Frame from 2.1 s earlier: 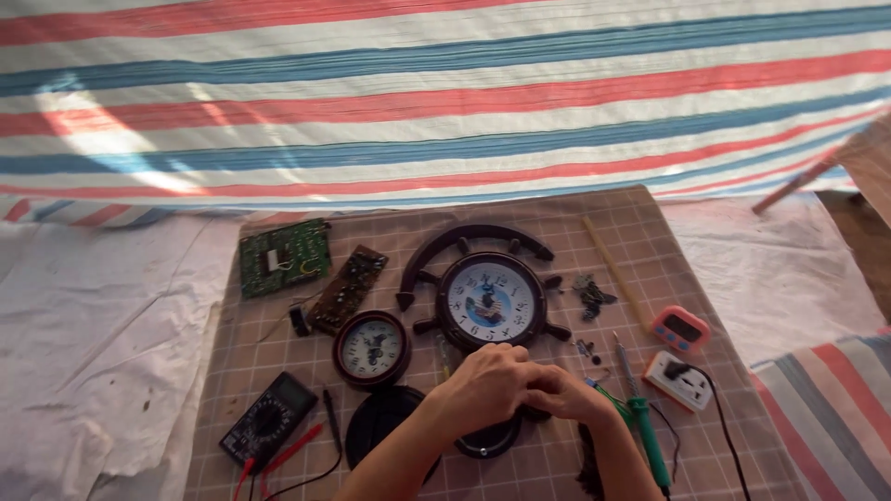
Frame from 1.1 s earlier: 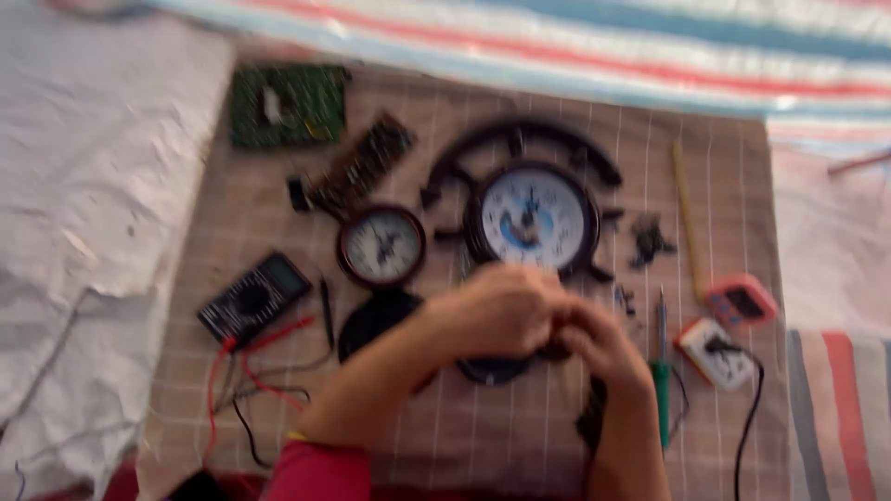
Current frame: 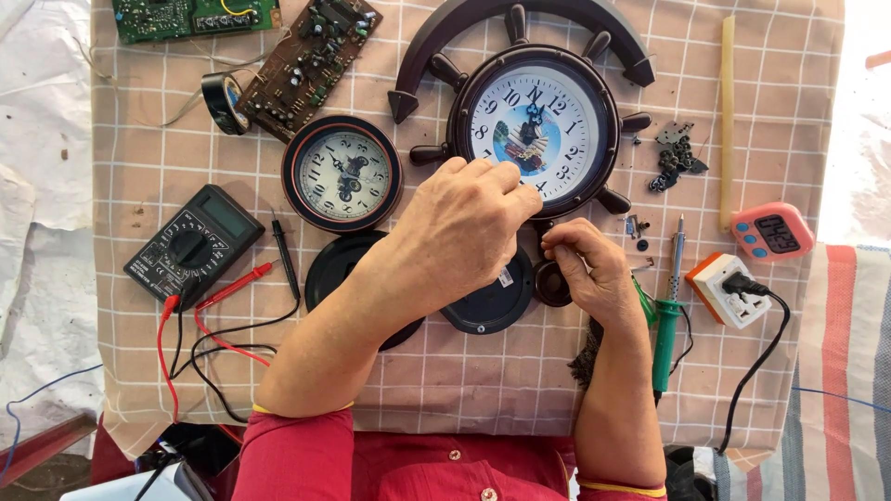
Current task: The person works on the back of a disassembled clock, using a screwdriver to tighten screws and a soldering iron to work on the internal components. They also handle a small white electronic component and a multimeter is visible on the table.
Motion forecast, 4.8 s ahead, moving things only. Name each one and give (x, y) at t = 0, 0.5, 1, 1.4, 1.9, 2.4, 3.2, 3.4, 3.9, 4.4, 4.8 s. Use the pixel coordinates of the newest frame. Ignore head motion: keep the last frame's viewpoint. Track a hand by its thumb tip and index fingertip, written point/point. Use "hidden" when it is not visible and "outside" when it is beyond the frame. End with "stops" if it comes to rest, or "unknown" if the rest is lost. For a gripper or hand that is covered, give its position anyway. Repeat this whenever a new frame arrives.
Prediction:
left hand: (507, 221)/(528, 202) (509, 225)/(530, 203) (505, 231)/(526, 209) (512, 234)/(532, 212) (505, 227)/(526, 207) (505, 224)/(522, 206) (527, 225)/(528, 237) (524, 218)/(533, 227) (528, 241)/(530, 251) (504, 240)/(543, 247) (523, 227)/(523, 242)

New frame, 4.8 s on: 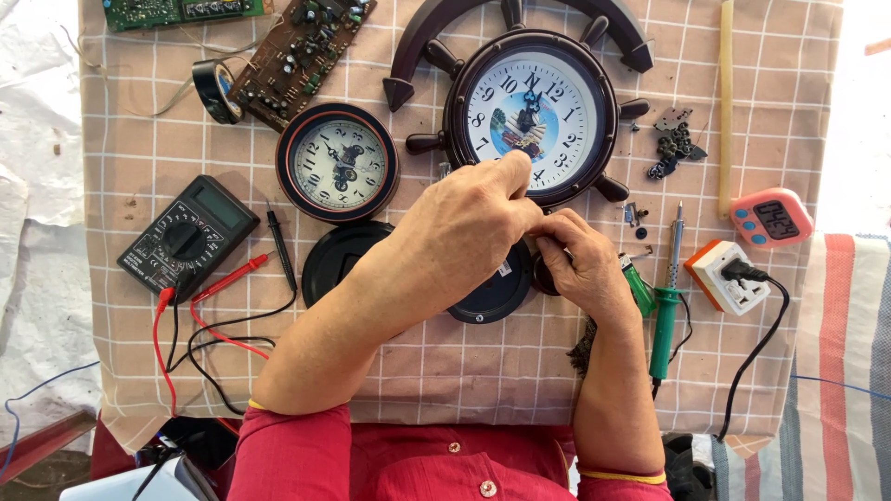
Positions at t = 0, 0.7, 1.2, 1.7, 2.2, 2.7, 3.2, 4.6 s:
left hand: (521, 214)/(521, 229) (518, 239)/(522, 235) (531, 252)/(536, 264) (524, 257)/(533, 267) (529, 262)/(539, 268) (549, 259)/(547, 253) (543, 250)/(543, 255) (539, 249)/(545, 256)
right hand: (542, 238)/(528, 229) (490, 265)/(497, 249) (488, 258)/(497, 244) (503, 261)/(513, 260) (490, 263)/(507, 258) (491, 262)/(507, 253) (510, 256)/(523, 249) (528, 286)/(541, 276)

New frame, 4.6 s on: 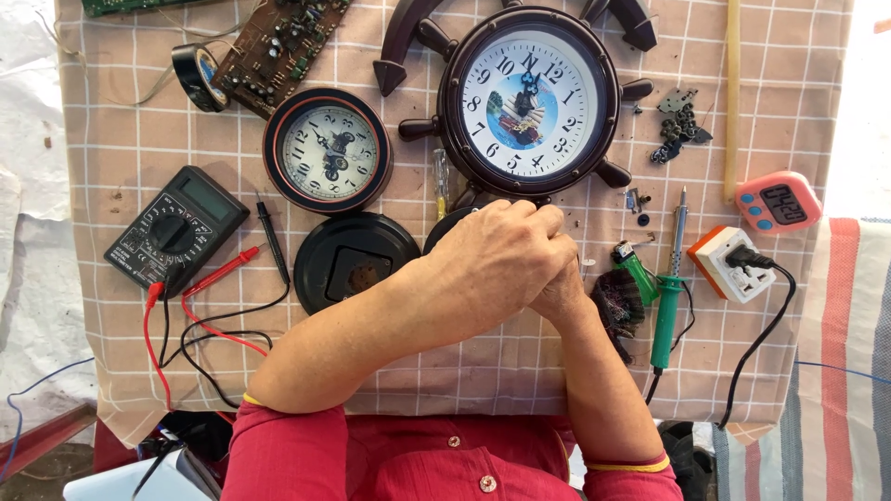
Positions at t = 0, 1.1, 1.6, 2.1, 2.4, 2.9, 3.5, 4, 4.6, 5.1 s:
left hand: (541, 245)/(547, 251) (543, 243)/(546, 246) (540, 243)/(540, 248) (543, 241)/(542, 249) (546, 245)/(544, 256) (545, 246)/(544, 252) (542, 240)/(542, 245) (551, 248)/(550, 254) (548, 265)/(560, 262) (577, 275)/(576, 275)
right hand: (530, 279)/(543, 269) (529, 277)/(543, 266) (530, 277)/(544, 265) (528, 276)/(544, 264) (527, 275)/(543, 263) (527, 276)/(544, 263) (499, 255)/(522, 238) (488, 242)/(515, 224) (491, 267)/(501, 246) (531, 234)/(518, 224)

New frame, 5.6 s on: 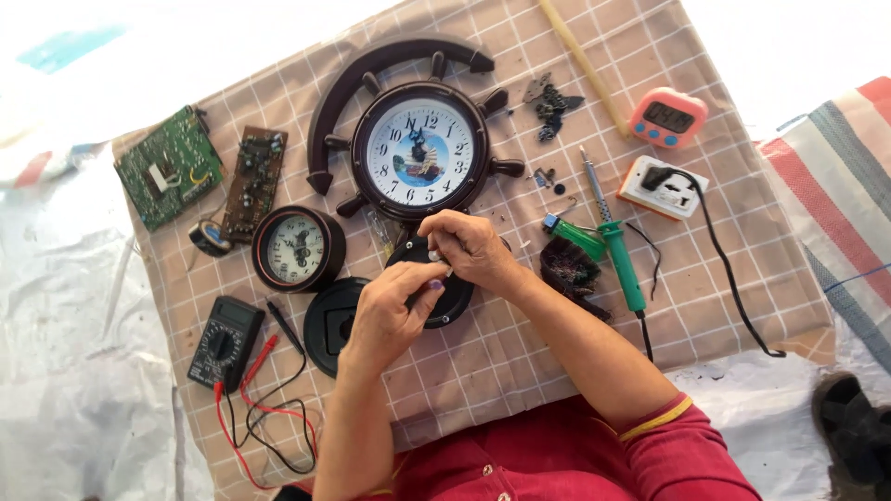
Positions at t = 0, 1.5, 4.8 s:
small screwdriver with red and purple handle: (433, 283) (439, 235) (458, 230)
left hand: (443, 287)/(451, 268) (374, 275)/(372, 257) unknown
right hand: (435, 228)/(420, 236) (435, 235)/(427, 238) (440, 238)/(454, 229)

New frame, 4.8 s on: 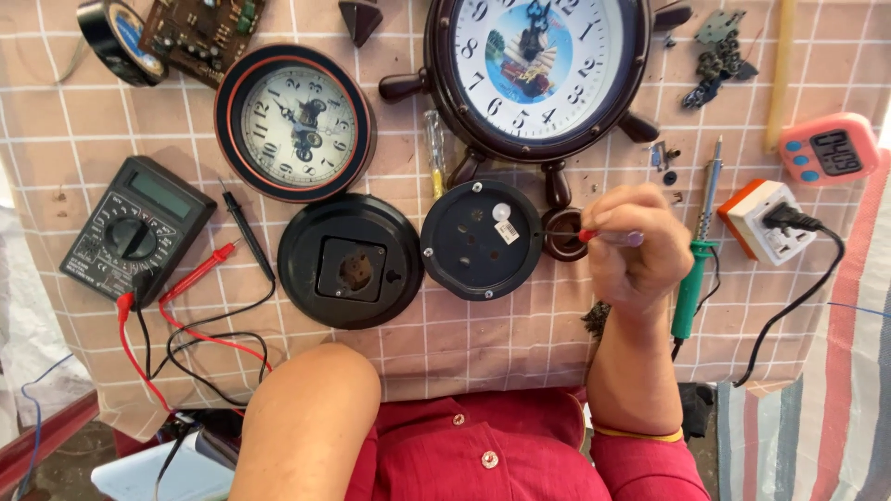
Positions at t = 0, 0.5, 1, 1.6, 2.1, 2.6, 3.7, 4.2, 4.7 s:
small screwdriver with red and purple handle: (611, 238) (591, 239) (588, 247) hidden hidden hidden hidden hidden (587, 245)
right hand: (586, 242)/(594, 225) (568, 240)/(569, 227) (563, 249)/(563, 241) (568, 250)/(581, 252) (574, 261)/(576, 247) (582, 257)/(581, 245) (570, 257)/(575, 239) (553, 264)/(561, 251) (566, 246)/(573, 233)

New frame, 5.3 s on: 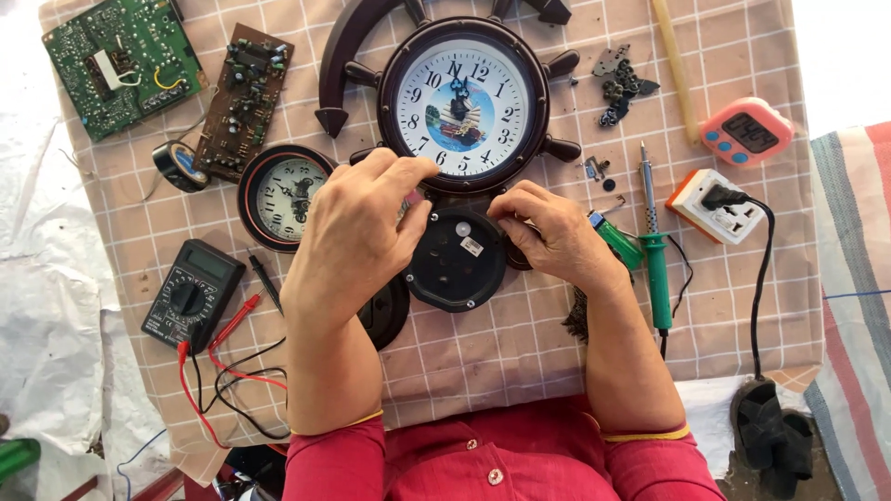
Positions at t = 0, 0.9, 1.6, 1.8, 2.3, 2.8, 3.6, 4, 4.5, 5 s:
left hand: (420, 197)/(433, 172) (444, 207)/(451, 177) (437, 200)/(455, 179) (425, 192)/(457, 170) (425, 202)/(455, 173) (440, 209)/(457, 198) (425, 205)/(448, 197) (431, 195)/(451, 183) (436, 202)/(450, 188) (424, 201)/(451, 185)

